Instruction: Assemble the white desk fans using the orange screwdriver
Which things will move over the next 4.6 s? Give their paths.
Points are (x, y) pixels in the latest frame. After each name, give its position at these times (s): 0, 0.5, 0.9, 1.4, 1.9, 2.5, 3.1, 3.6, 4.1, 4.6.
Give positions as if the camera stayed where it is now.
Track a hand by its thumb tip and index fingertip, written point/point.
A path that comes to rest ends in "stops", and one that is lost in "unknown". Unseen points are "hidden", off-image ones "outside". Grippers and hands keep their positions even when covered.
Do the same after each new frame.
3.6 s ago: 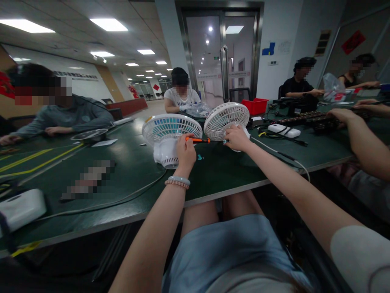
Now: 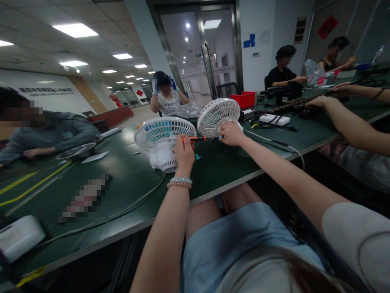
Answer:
orange and black screwdriver: hidden hidden hidden (196, 140) (196, 140) (196, 139) (196, 139) (197, 141) (210, 160) (197, 153)

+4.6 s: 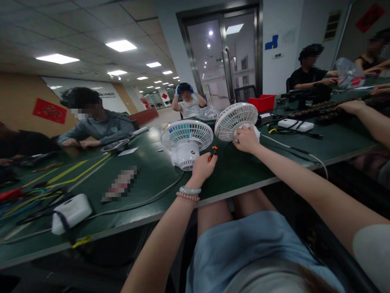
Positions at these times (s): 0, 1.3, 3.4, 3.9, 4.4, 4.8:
left hand: (216, 155)/(213, 162) (226, 156)/(217, 153) (243, 132)/(240, 136) (243, 137)/(243, 136) (243, 146)/(245, 139) (247, 146)/(245, 141)
right hand: (234, 142)/(237, 141) (251, 126)/(259, 133) (252, 125)/(248, 130) (254, 123)/(245, 128) (251, 124)/(256, 123) (251, 124)/(256, 121)

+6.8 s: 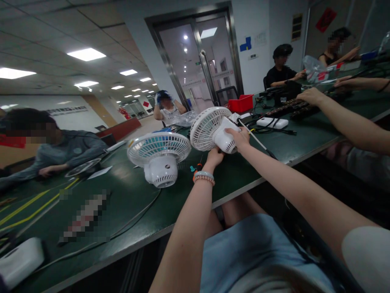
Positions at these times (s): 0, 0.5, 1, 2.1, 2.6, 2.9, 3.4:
orange and black screwdriver: (199, 166) (199, 166) (199, 166) (199, 166) (199, 166) (198, 178) (215, 167)
white desk fan: (215, 130) (221, 129) (227, 128) (227, 134) stops
left hand: (225, 153)/(225, 148) (219, 156)/(222, 152) (225, 158)/(226, 144) (220, 148)/(223, 143) (187, 170)/(192, 165) (173, 180)/(154, 163) (174, 179)/(144, 166)

